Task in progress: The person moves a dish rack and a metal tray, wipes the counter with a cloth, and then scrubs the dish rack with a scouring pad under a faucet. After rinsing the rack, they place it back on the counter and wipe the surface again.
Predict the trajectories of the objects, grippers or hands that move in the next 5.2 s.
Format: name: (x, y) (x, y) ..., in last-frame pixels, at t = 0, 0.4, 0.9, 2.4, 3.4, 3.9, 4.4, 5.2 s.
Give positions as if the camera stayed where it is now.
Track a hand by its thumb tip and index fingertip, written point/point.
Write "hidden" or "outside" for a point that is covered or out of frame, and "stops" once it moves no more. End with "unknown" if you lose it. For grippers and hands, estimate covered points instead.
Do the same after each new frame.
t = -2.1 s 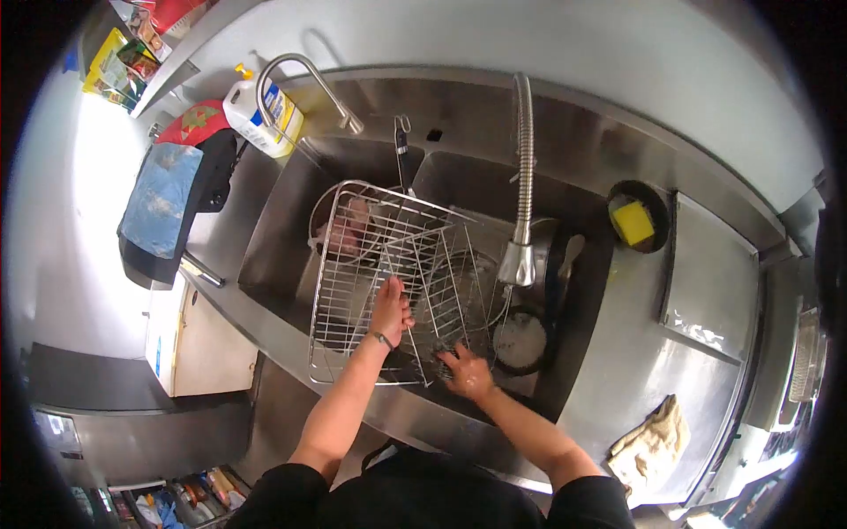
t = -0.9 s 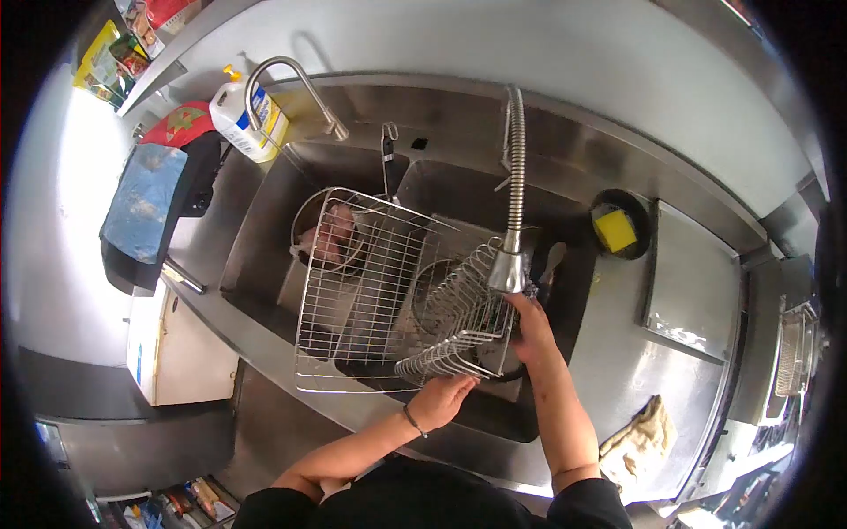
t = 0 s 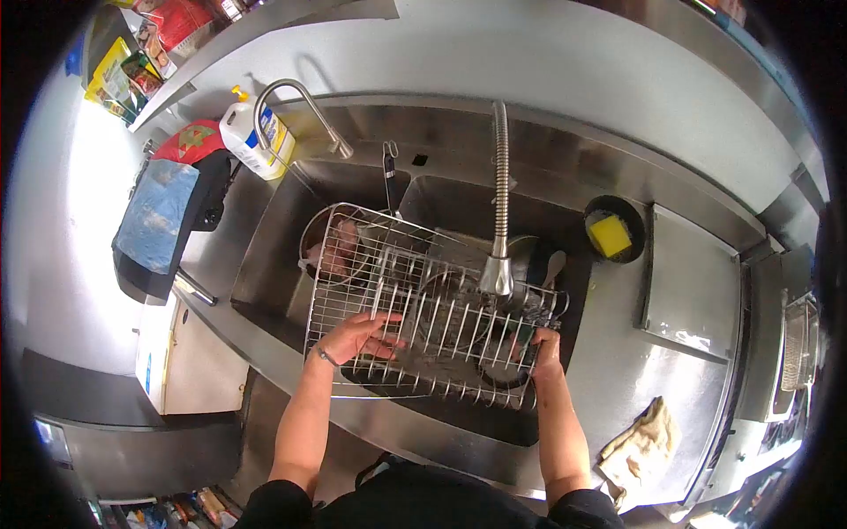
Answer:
wire plate rack insert: (463, 331) (434, 345) (436, 331) (426, 360) (446, 342) (426, 327) (478, 309) (473, 334)
steel wool with green scouring pad: (540, 321) (511, 318) (426, 331) (555, 286) (475, 310) (482, 326) hidden hidden
left hand: (378, 320)/(396, 311) (390, 335)/(403, 310) (407, 315)/(416, 287) (388, 364)/(380, 368) (422, 324)/(438, 326) (383, 320)/(394, 306) (473, 395)/(507, 389) (454, 380)/(455, 362)
right hand: (533, 334)/(523, 331) (500, 321)/(519, 311) (426, 331)/(436, 315) (548, 285)/(561, 274) (457, 324)/(466, 304) (482, 335)/(482, 310) (505, 326)/(488, 327) (462, 337)/(453, 327)

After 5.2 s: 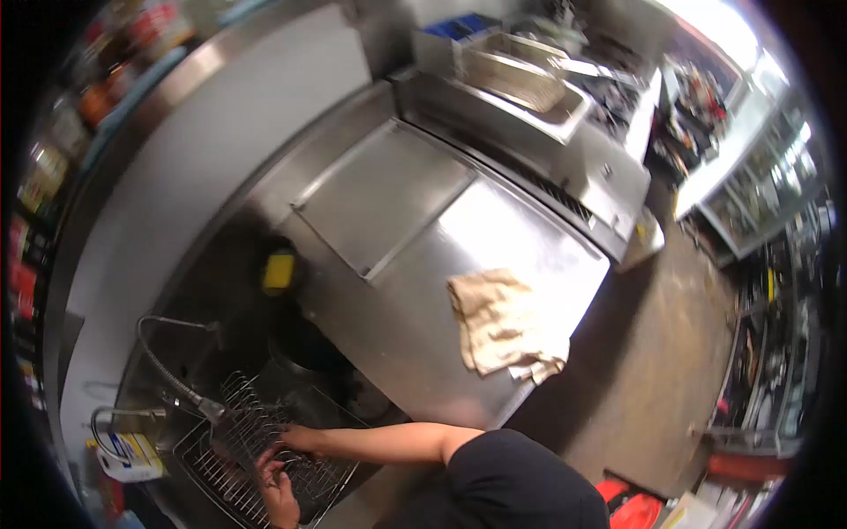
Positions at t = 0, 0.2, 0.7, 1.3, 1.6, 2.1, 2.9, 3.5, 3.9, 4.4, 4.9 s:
wire plate rack insert: (271, 436) (293, 443) (286, 432) (278, 449) (288, 453) (284, 438) (264, 451) (269, 456) (308, 461) (309, 465) hidden
steel wool with green scouring pad: hidden hidden (306, 437) (309, 460) (302, 444) (292, 422) (293, 451) (389, 330) (385, 346) stops
left hand: (288, 471)/(281, 461) (248, 472)/(252, 447) (241, 397)/(257, 387) (229, 413)/(248, 427) (247, 425)/(263, 427) (263, 425)/(268, 420) (222, 438)/(247, 444) (227, 452)/(248, 456) (278, 453)/(291, 460) (278, 472)/(290, 455) unknown
right hand: (273, 443)/(268, 443) (280, 440)/(272, 443) (317, 450)/(300, 437) (333, 478)/(303, 446) (306, 439)/(286, 444) (279, 439)/(275, 426) (274, 471)/(270, 453) (369, 355)/(366, 333) (382, 334)/(389, 328) (500, 341)/(498, 318) unknown

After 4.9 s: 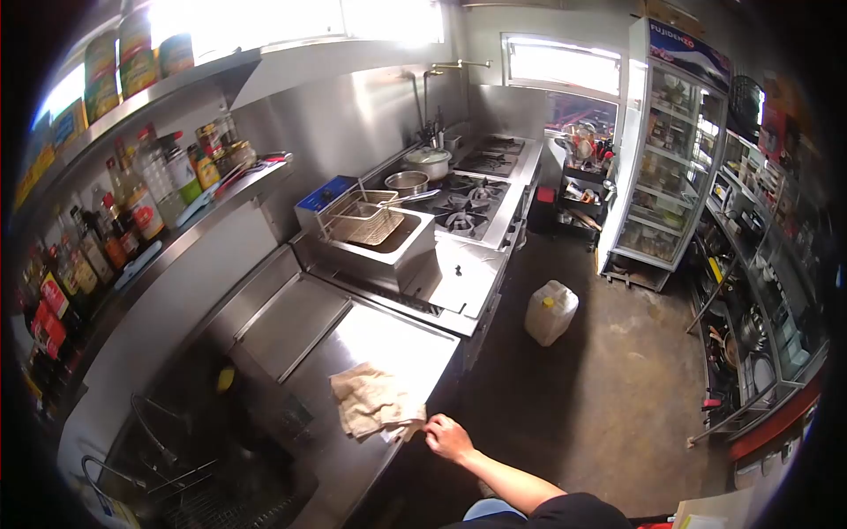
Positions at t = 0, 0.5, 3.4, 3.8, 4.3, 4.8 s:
wire plate rack insert: hidden hidden (263, 512) (263, 512) (241, 518) (241, 520)

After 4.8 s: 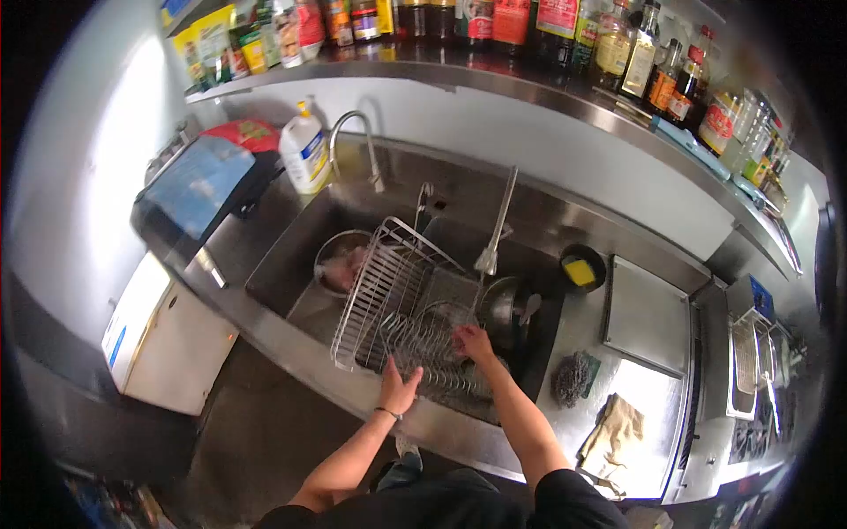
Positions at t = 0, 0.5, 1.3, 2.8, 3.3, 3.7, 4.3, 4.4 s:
wire plate rack insert: (430, 350) (446, 324) (512, 317) (451, 301) (437, 305) (429, 325) (484, 313) (473, 312)
left hand: (416, 370)/(393, 355) (427, 311)/(431, 302) (466, 300)/(465, 300) (421, 292)/(436, 279) (410, 293)/(421, 279) (393, 313)/(403, 298) (457, 297)/(441, 284) (487, 297)/(470, 277)
right hand: (454, 326)/(451, 330) (475, 290)/(478, 289) (545, 284)/(552, 281) (439, 374)/(434, 341) (521, 339)/(518, 338) (465, 325)/(462, 324) (513, 320)/(512, 329) (502, 322)/(502, 331)

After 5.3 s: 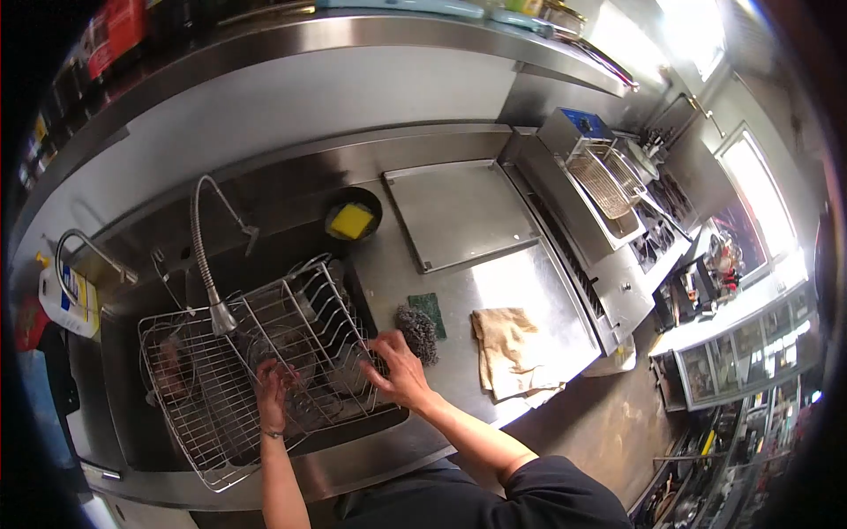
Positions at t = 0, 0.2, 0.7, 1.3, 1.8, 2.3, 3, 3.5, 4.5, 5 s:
wire plate rack insert: (307, 337) (321, 320) (572, 296) (544, 301) stops
steel wool with green scouring pad: (420, 329) (420, 329) (420, 321) (402, 333) (313, 415) (309, 434) (293, 432) (270, 437) (317, 270) (302, 201)
beige cloth: (513, 352) (513, 352) (513, 352) (513, 352) (507, 357) (506, 342) (429, 393) (353, 473) (508, 377) (496, 367)
left hand: (270, 371)/(276, 357) (296, 351)/(303, 329) (454, 336)/(422, 301) (411, 347)/(405, 327) (320, 409)/(308, 398) (312, 429)/(300, 418) (294, 431)/(282, 417) (275, 443)/(262, 427) (326, 263)/(312, 250) (303, 198)/(282, 204)
right hand: (364, 364)/(374, 352) (395, 367)/(398, 338) (581, 335)/(588, 325) (542, 331)/(549, 318) (484, 374)/(493, 345) (499, 326)/(501, 316) (416, 409)/(398, 387) (328, 493)/(309, 484) (497, 381)/(499, 353) (496, 381)/(498, 354)

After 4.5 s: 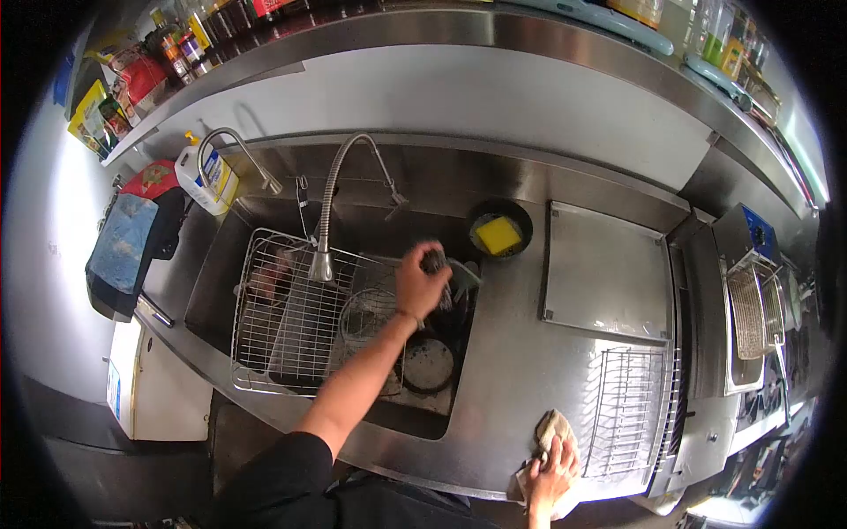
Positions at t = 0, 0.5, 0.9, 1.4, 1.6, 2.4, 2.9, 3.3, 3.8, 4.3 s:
large wire dish basket: (307, 317) (307, 317) (307, 317) (305, 310) (286, 315) (302, 317) (305, 318) stops
steel wool with green scouring pad: (439, 266) (461, 194) stops
beige cloth: (548, 463) (546, 446) (537, 449) (524, 441) (517, 437) (490, 421) stops
yellow sponge: (498, 235) (498, 235) (498, 235) (490, 228) (505, 225) (358, 317) (338, 311) (331, 295) (262, 278) (364, 341)
left hand: (447, 265)/(440, 247) (460, 192)/(439, 188) (328, 339)/(322, 329) (250, 307)/(244, 283) (237, 308)/(234, 282) (247, 321)/(243, 294) (250, 319)/(248, 297) stops
right hand: (537, 460)/(558, 436) (538, 459)/(558, 436) (540, 442)/(563, 422) (480, 232)/(494, 201) (493, 228)/(503, 204) (341, 318)/(351, 308) (318, 311)/(323, 303) (328, 297)/(336, 287) (261, 294)/(258, 277) (352, 344)/(349, 337)

